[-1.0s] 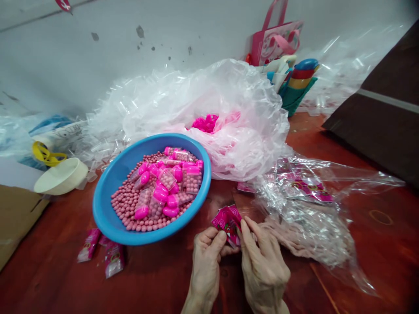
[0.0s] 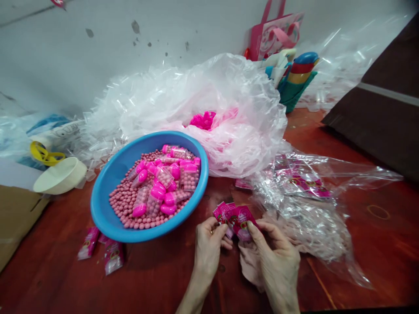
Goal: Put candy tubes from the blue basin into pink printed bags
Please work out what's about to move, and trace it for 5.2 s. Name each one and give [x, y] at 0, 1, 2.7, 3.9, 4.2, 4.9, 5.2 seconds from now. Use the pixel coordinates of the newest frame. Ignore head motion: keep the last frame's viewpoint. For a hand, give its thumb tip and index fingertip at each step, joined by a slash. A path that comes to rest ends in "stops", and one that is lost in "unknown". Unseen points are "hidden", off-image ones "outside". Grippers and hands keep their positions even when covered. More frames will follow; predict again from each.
small bunch of pink printed bags: [244, 222] [253, 228] [200, 244] [203, 248] [205, 248] [199, 252] [206, 243]
beige cloth: [254, 260] [257, 262] [265, 243] stops
left hand: [230, 223]/[231, 228] [220, 215]/[220, 220] [200, 227]/[199, 219] unknown
right hand: [249, 223]/[251, 226] [262, 229]/[266, 229] [208, 247]/[202, 260] [198, 247]/[197, 239] [215, 243]/[207, 254] [209, 245]/[203, 259] [218, 226]/[215, 238]

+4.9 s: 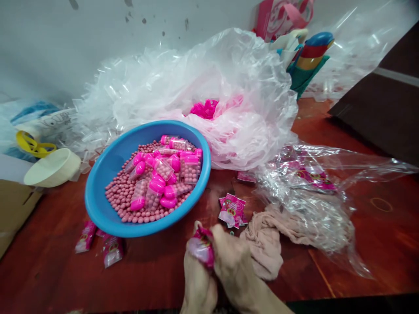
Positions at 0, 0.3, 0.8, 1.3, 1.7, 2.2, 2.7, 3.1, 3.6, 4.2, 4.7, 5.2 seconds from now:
small bunch of pink printed bags: [202, 247] [208, 237] [206, 240] [196, 243] [198, 246] [196, 244] [188, 248] stops
pink printed bag: hidden hidden hidden hidden hidden hidden [210, 271] [213, 252] [214, 252] [205, 265] [157, 279] [104, 245]
left hand: [197, 219]/[207, 240] [187, 229]/[201, 241] [202, 230]/[202, 236] [194, 242]/[193, 247] [186, 246]/[190, 247] [190, 247]/[183, 241] [207, 255]/[208, 257] [209, 240]/[206, 244] [214, 250]/[208, 256] [199, 257]/[193, 261] [140, 277]/[141, 273] [91, 242]/[100, 232]
right hand: [212, 240]/[205, 253] [221, 221]/[217, 231] [214, 227]/[215, 238] [206, 229]/[203, 236] [212, 234]/[200, 240] [217, 227]/[210, 237] [214, 242]/[212, 253] [258, 249]/[252, 244] [220, 258]/[222, 272] [207, 273]/[216, 272] [182, 277]/[173, 289] [166, 201]/[162, 197]

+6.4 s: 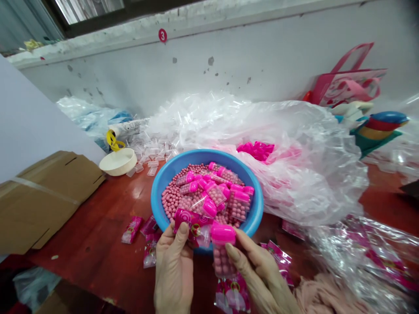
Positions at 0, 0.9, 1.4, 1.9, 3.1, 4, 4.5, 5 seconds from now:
pink printed bag: [192, 227] [199, 227] [201, 225] [201, 225] [202, 234] [208, 244] [202, 243] [178, 234]
candy tube with pink cap: [223, 249] [229, 249] [233, 250] [229, 254] [239, 253] [235, 217] stops
left hand: [190, 220]/[184, 217] [192, 217]/[189, 218] [195, 214]/[191, 215] [197, 215]/[193, 217] [200, 221]/[198, 223] [208, 241]/[202, 241] [206, 242]/[202, 240] [177, 226]/[177, 228]
right hand: [227, 242]/[212, 232] [237, 242]/[225, 225] [242, 245]/[234, 227] [237, 245]/[225, 228] [246, 248]/[236, 230] [225, 246]/[219, 243] [219, 247]/[212, 241] [232, 216]/[243, 205]

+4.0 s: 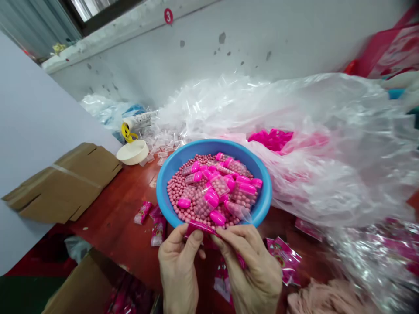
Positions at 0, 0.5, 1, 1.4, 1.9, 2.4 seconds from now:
pink printed bag: [202, 231] [196, 230] [175, 220] [173, 217] [191, 229] [202, 226]
candy tube with pink cap: [238, 210] [238, 210] [238, 210] [233, 212] [234, 248] [238, 253]
left hand: [201, 229]/[197, 228] [200, 230]/[197, 227] [174, 212]/[175, 214] [170, 208]/[174, 213] [188, 221]/[189, 227] [207, 219]/[194, 207]
right hand: [219, 236]/[212, 232] [214, 236]/[206, 229] [232, 208]/[247, 197] [235, 211]/[238, 206] [228, 241]/[239, 259] [234, 248]/[234, 257]

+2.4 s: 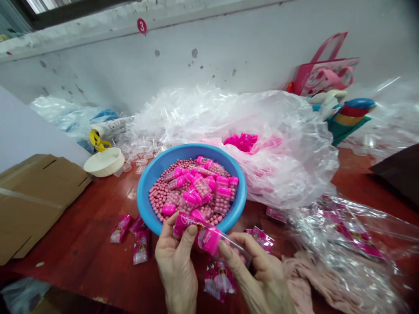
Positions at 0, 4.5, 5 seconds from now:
pink printed bag: [189, 229] hidden [226, 237]
candy tube with pink cap: [225, 247] hidden [240, 268]

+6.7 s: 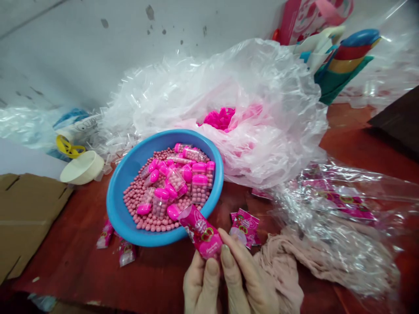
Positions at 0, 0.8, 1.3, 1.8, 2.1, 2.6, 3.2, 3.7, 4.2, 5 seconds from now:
pink printed bag: [200, 233] [194, 222] [193, 229] [193, 236] [196, 237] [184, 249] [160, 267] [159, 276] [157, 273] [125, 254]
candy tube with pink cap: [212, 251] [207, 248] [205, 249] [203, 250] [206, 252] [194, 260] [170, 275] [170, 282] [167, 281] hidden
left hand: [211, 258]/[207, 242] [191, 234]/[202, 225] unknown
right hand: [226, 251]/[226, 229] [208, 260]/[207, 252] unknown

